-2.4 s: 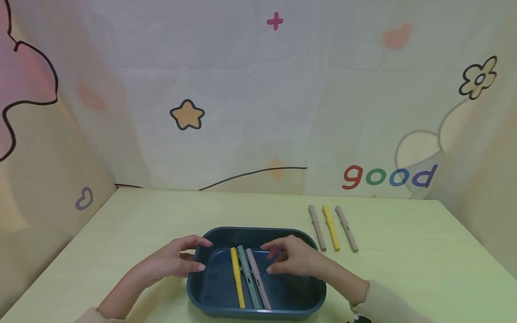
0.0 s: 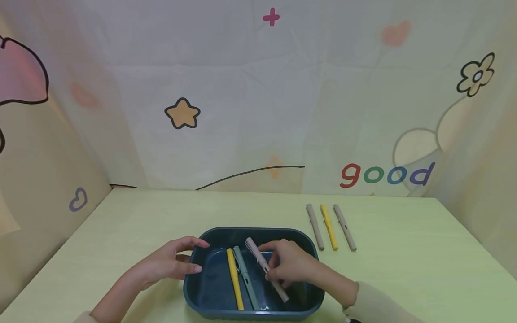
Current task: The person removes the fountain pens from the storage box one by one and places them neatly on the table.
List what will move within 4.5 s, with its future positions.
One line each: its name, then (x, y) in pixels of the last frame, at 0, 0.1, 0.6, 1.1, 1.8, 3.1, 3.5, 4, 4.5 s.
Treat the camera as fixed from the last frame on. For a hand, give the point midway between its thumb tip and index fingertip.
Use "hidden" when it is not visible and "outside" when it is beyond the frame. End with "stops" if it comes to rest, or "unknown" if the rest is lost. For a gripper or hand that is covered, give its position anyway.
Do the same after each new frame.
pinkish-gray fountain pen: (267, 269) (268, 268) (276, 261) (288, 251) (309, 241) (352, 221) (358, 219) (362, 222) (363, 225)
right hand: (264, 258) (265, 256) (272, 248) (283, 237) (303, 227) (345, 210) (351, 209) (354, 211) (356, 215)

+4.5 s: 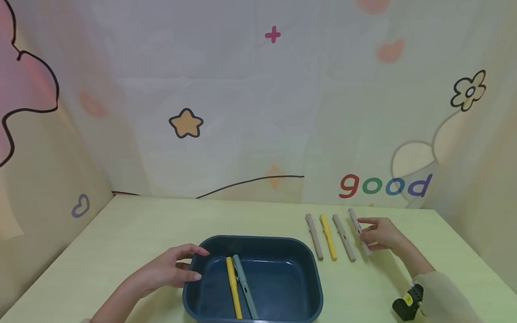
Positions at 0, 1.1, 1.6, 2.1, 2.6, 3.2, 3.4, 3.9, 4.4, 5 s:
right hand: (355, 225) (354, 228) (354, 230) (353, 231) (356, 228) (351, 218) (342, 219) (310, 226) (283, 243) (257, 262)

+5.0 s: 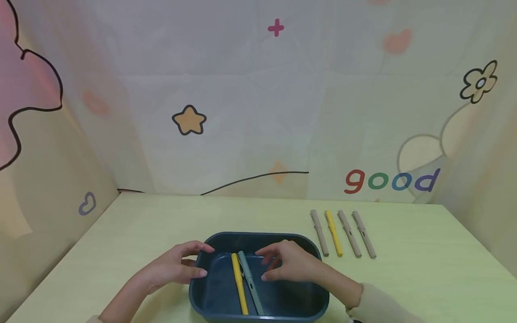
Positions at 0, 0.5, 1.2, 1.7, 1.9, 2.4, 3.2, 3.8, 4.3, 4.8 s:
teal fountain pen: (250, 283) (250, 283) (250, 282) (254, 283) (258, 284) (265, 283) (275, 266) (296, 246) (330, 229) (355, 223)
right hand: (262, 259) (255, 268) (251, 270) (257, 280) (260, 284) (264, 276) (273, 254) (293, 234) (326, 219) (350, 215)

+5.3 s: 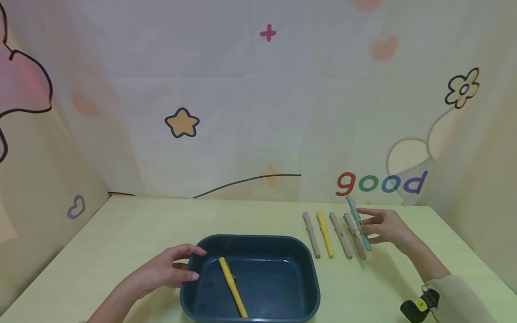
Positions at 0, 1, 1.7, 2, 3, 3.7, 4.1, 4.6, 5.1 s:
teal fountain pen: (359, 223) (371, 231) (370, 234) (369, 235) stops
right hand: (353, 216) (365, 223) (365, 227) (364, 227) (368, 220) (320, 218) (284, 238) (245, 264) (236, 275)

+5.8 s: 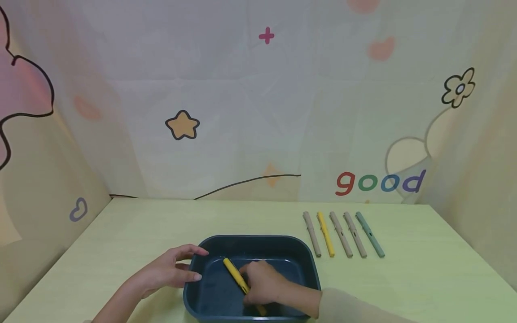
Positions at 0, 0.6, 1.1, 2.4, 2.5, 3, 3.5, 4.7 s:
yellow fountain pen: (245, 286) (256, 279) (266, 267) (351, 215) (357, 216) (381, 221) (388, 229) hidden
right hand: (245, 280) (256, 273) (266, 259) (347, 212) (352, 213) (375, 218) (383, 225) unknown

